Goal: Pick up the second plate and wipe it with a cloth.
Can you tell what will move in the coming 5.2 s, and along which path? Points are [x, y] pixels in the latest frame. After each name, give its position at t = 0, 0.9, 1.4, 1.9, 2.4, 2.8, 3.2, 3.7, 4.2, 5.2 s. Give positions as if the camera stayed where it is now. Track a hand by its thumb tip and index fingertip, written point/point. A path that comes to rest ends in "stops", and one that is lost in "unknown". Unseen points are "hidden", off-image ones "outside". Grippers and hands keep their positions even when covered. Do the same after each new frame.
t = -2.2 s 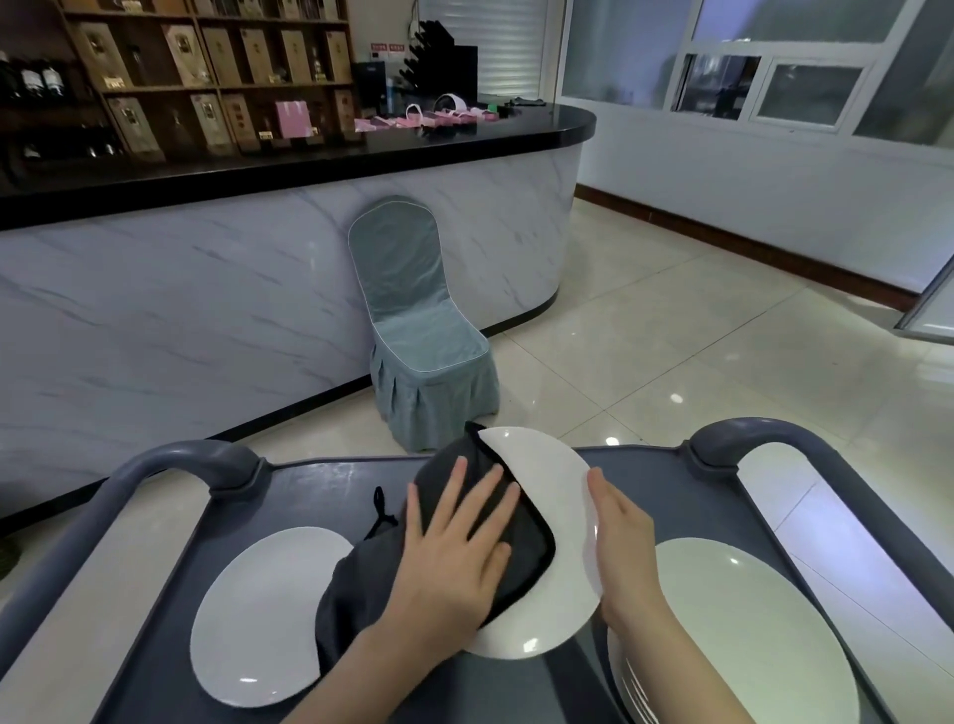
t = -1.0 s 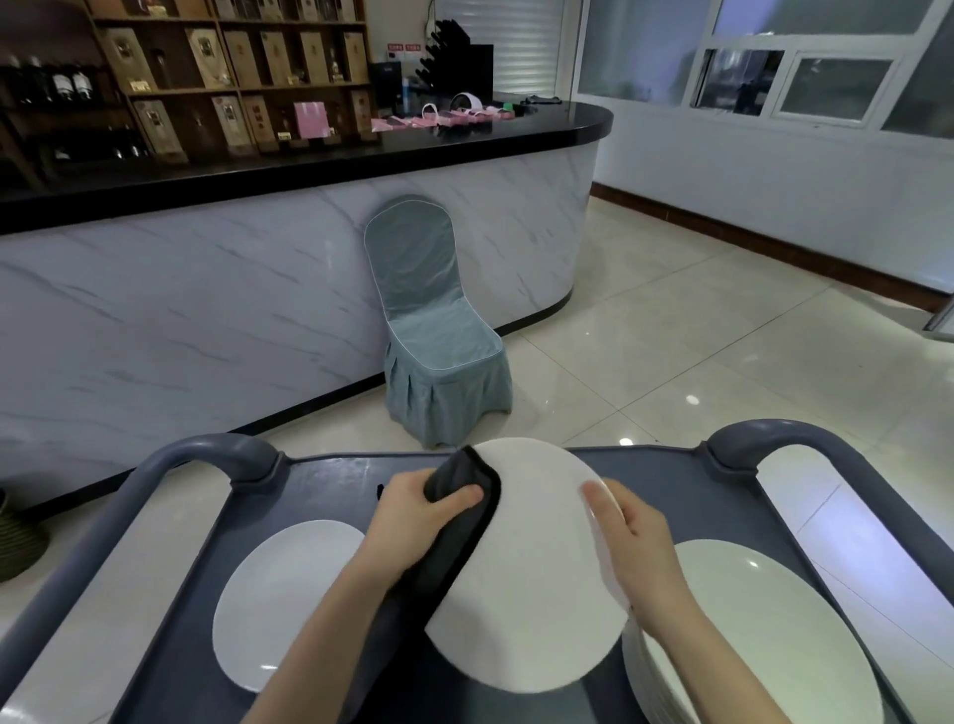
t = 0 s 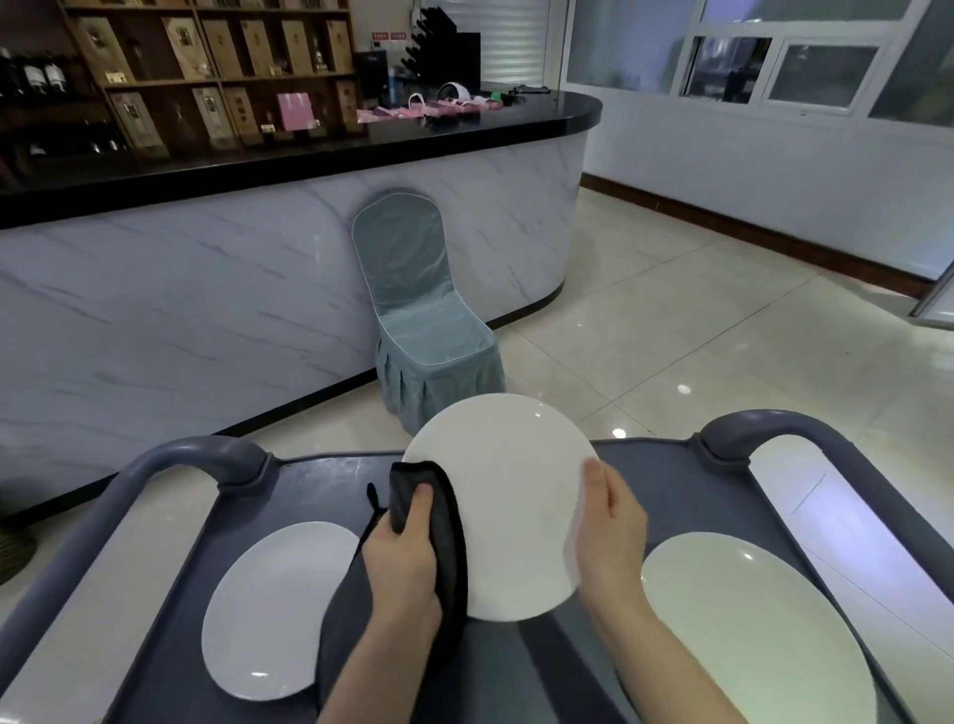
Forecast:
white round plate: [501, 508] [519, 592] [532, 614] [494, 499] [518, 548] [526, 601] [520, 606] [491, 491] [509, 573] [490, 513]
dark gray cloth: [402, 575] [423, 569] [427, 597] [421, 584] [417, 566] [433, 581] [419, 599] [420, 572] [414, 570] [421, 594]
left hand: [425, 485]/[434, 497] [483, 500]/[462, 520] [486, 532]/[473, 554] [420, 481]/[427, 499] [437, 488]/[441, 516] [498, 513]/[472, 527] [467, 523]/[450, 548] [419, 480]/[426, 499] [445, 495]/[443, 517] [428, 513]/[426, 522]
right hand: [588, 461]/[568, 490] [529, 478]/[571, 508] [522, 496]/[572, 525] [576, 465]/[561, 481] [551, 460]/[554, 492] [524, 495]/[549, 532] [532, 502]/[557, 539] [564, 469]/[547, 478] [518, 464]/[564, 494] [572, 496]/[548, 507]

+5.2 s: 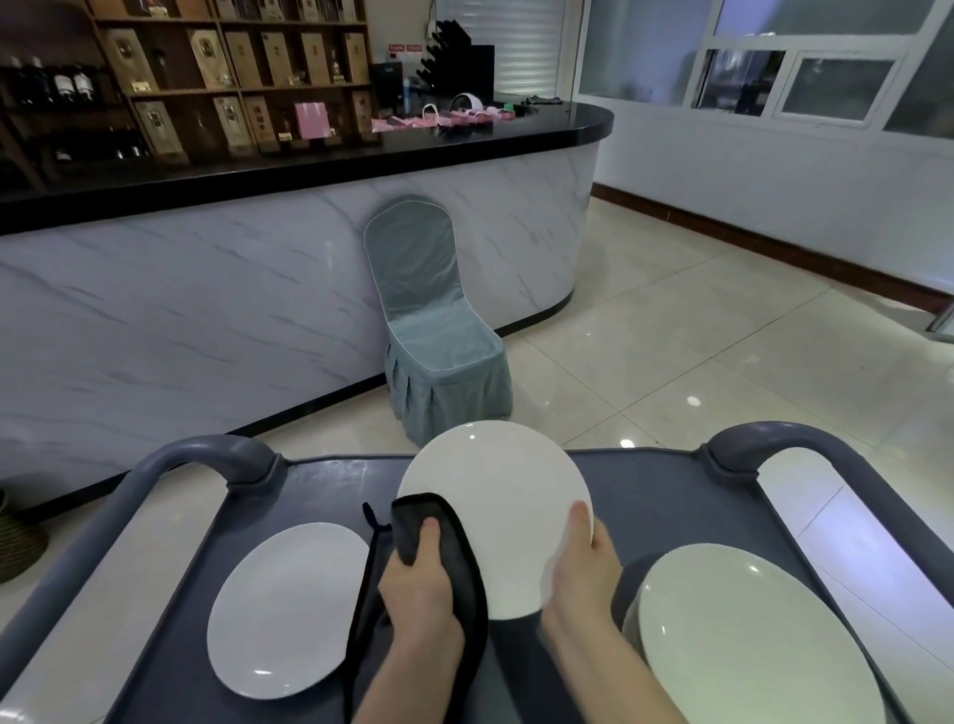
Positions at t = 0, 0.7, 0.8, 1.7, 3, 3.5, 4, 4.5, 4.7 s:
white round plate: [495, 518] [487, 518] [471, 526] [499, 542] [503, 539] [526, 541] [525, 541] [523, 548] [534, 575]
dark gray cloth: [425, 597] [396, 567] [411, 557] [433, 550] [445, 568] [446, 571] [452, 563] [462, 569] [473, 579]
left hand: [433, 516]/[431, 525] [407, 470]/[430, 494] [432, 456]/[450, 487] [539, 533]/[534, 460] [546, 484]/[542, 425] [476, 494]/[471, 444] [533, 488]/[525, 431] [557, 517]/[566, 453] [535, 469]/[547, 425]
right hand: [577, 503]/[553, 513] [483, 568]/[461, 544] [475, 555]/[459, 558] [555, 470]/[516, 503] [561, 476]/[518, 482] [572, 480]/[573, 535] [577, 477]/[540, 498] [577, 486]/[544, 488] [565, 498]/[532, 506]

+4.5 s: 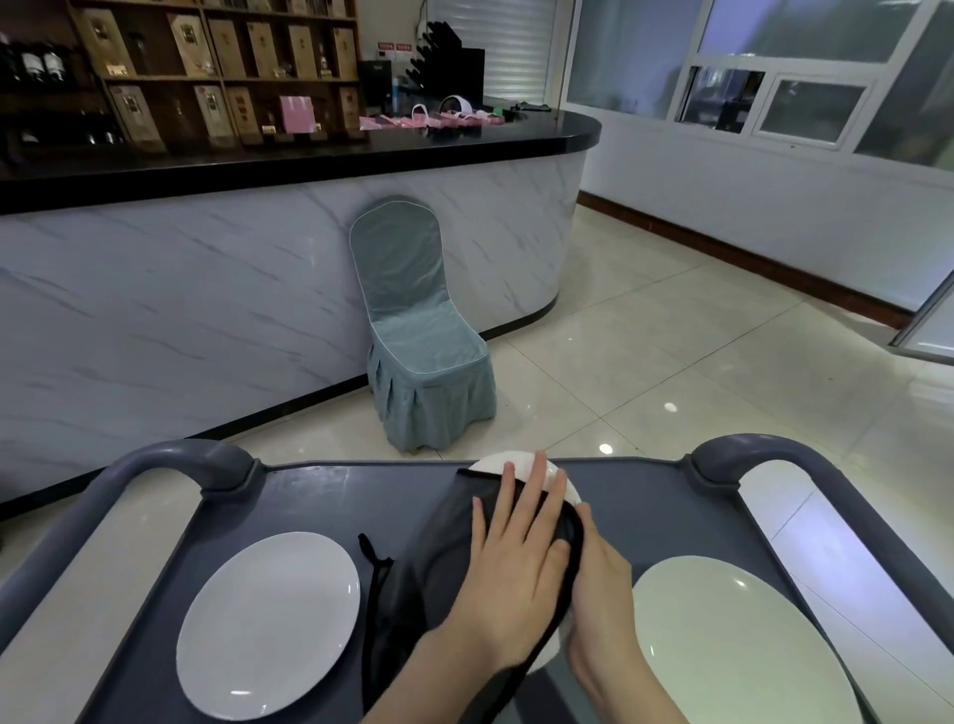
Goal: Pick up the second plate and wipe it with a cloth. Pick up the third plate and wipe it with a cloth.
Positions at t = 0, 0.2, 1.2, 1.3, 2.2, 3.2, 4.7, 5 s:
white round plate: [514, 564] [525, 592] [513, 568] [528, 580] [541, 573] [416, 560] [274, 615] [269, 619]
dark gray cloth: [455, 590] [465, 599] [473, 582] [487, 585] [458, 581] [448, 670] stops
left hand: [548, 532]/[559, 467] [525, 482]/[539, 437] [550, 479]/[547, 424] [532, 458]/[530, 414] [506, 474]/[507, 431] [362, 575]/[342, 544] [185, 663]/[178, 621] [277, 623]/[288, 599]
right hand: [569, 500]/[536, 502] [557, 512]/[523, 520] [563, 497]/[526, 511] [554, 501]/[534, 563] [587, 509]/[579, 559] [371, 654]/[363, 583] [352, 596]/[335, 571] [398, 582]/[386, 569]

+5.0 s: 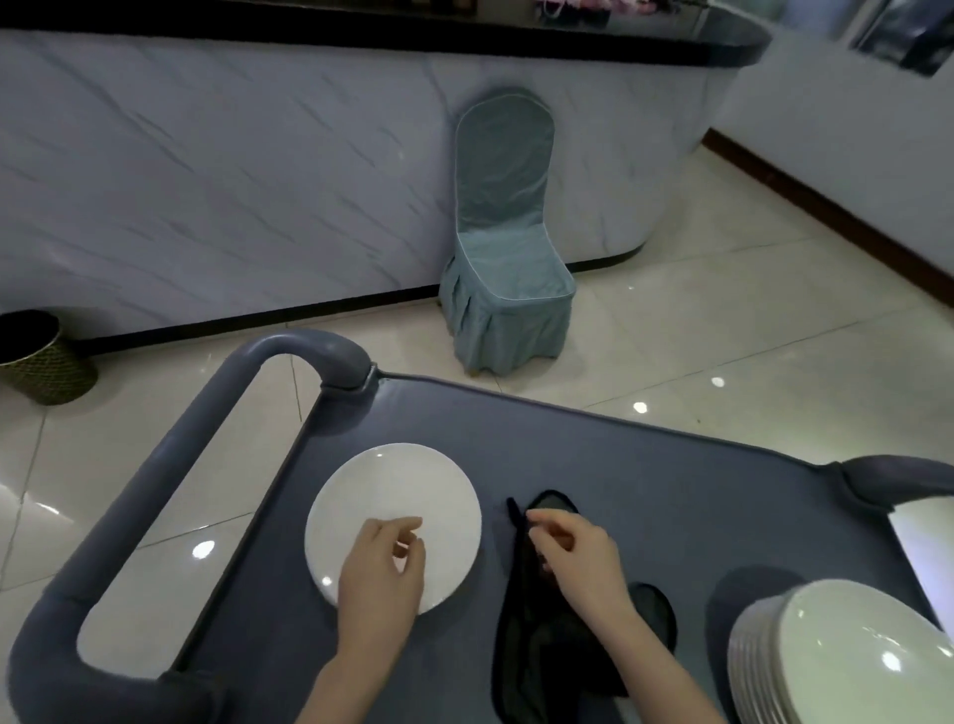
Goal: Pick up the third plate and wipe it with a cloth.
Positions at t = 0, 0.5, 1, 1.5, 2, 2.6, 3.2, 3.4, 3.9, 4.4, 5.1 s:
white round plate: [872, 664] [872, 664] [830, 689] [788, 632] [733, 609] [664, 601] [656, 552] [662, 546] [669, 539] [659, 549] [627, 548]
dark gray cloth: [566, 624] [566, 624] [566, 624] [566, 624] [576, 602] [691, 580] [667, 628] [694, 629] [654, 610] [666, 590] [637, 566]
left hand: [412, 543]/[425, 523] [764, 663]/[747, 631] [806, 703]/[806, 663] [751, 637]/[758, 606] [621, 634]/[618, 595] [695, 580]/[721, 576] [632, 599]/[621, 540] [660, 541]/[617, 492] [647, 584]/[631, 554] [701, 585]/[750, 578] [704, 539]/[698, 473]
right hand: [535, 532]/[524, 516] [926, 718]/[936, 674] outside [927, 667]/[929, 634] [865, 622]/[851, 607] [777, 588]/[753, 590] [776, 563]/[757, 583] [788, 561]/[762, 575] [803, 559]/[767, 559] [785, 556]/[758, 550] [756, 540]/[716, 543]

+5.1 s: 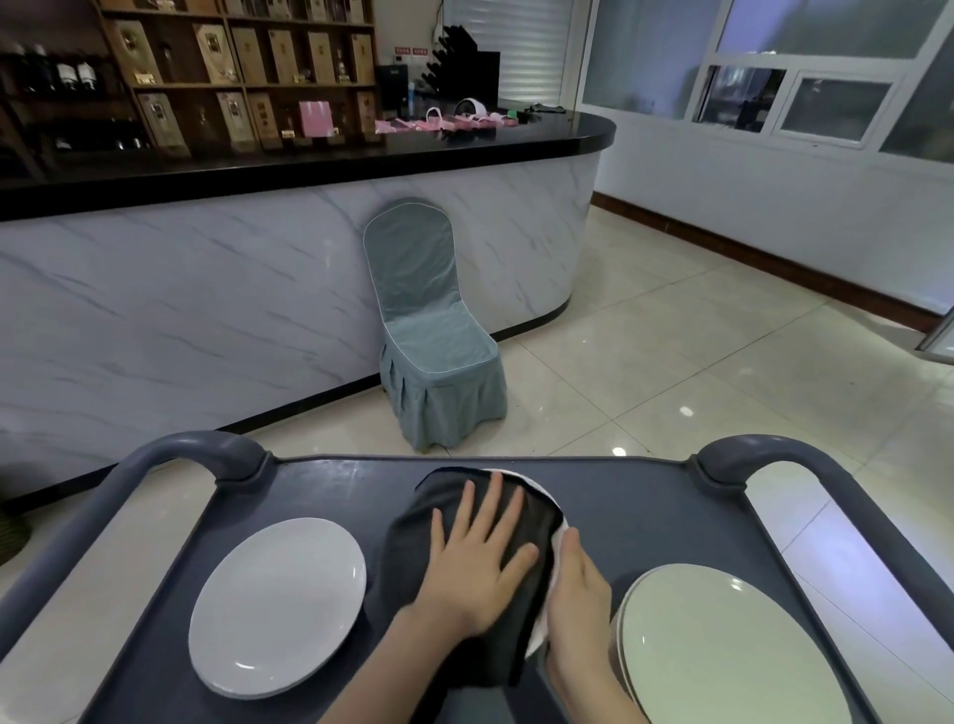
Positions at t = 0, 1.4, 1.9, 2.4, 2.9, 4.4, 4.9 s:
white round plate: [492, 570] [518, 547] [493, 573] [492, 587] [525, 591] [523, 563] [520, 613]
dark gray cloth: [462, 575] [401, 585] [430, 578] [452, 582] [421, 599] [411, 596] [416, 604]
left hand: [525, 539]/[517, 482] [479, 548]/[475, 489] [499, 524]/[501, 466] [538, 596]/[546, 530] [490, 509]/[473, 488] [441, 480]/[446, 499] [479, 504]/[456, 526]
right hand: [565, 529]/[533, 540] [604, 500]/[585, 546] [571, 515]/[545, 559] [571, 522]/[534, 542] [555, 501]/[538, 511] [576, 470]/[562, 494] [524, 492]/[540, 522]

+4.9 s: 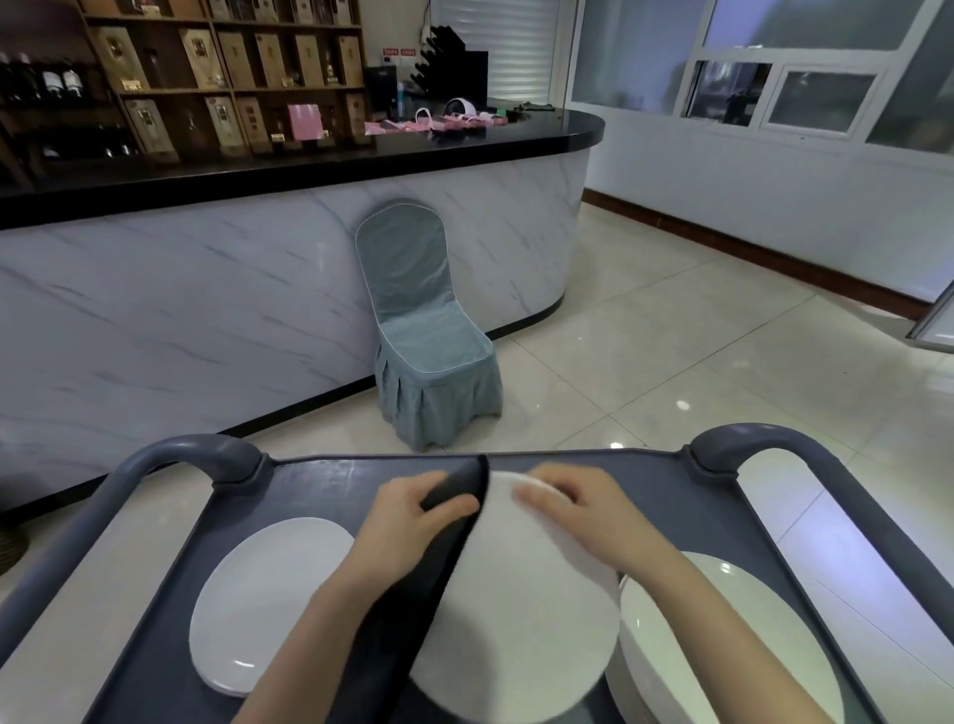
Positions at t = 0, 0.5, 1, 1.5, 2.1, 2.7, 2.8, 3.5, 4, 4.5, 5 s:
white round plate: [514, 600] [510, 588] [502, 571] [503, 527] [513, 610] [507, 624] [524, 621] [515, 633] [488, 544] [509, 582] [506, 610]
dark gray cloth: [411, 594] [403, 595] [399, 590] [414, 586] [412, 594] [416, 601] [428, 599] [421, 610] [434, 616] [410, 586] [406, 606]
left hand: [472, 496]/[450, 518] [440, 499]/[434, 523] [426, 496]/[423, 525] [424, 485]/[432, 505] [490, 513]/[470, 526] [478, 527]/[473, 535] [480, 526]/[482, 534] [483, 531]/[463, 543] [412, 532]/[424, 542] [440, 502]/[438, 520] [446, 526]/[436, 542]
right hand: [516, 482]/[532, 511] [542, 487]/[555, 526] [560, 495]/[554, 530] [576, 468]/[564, 503] [497, 502]/[544, 524] [501, 516]/[541, 545] [505, 505]/[550, 529] [505, 520]/[522, 541] [560, 511]/[546, 527] [528, 483]/[526, 506] [506, 505]/[512, 524]

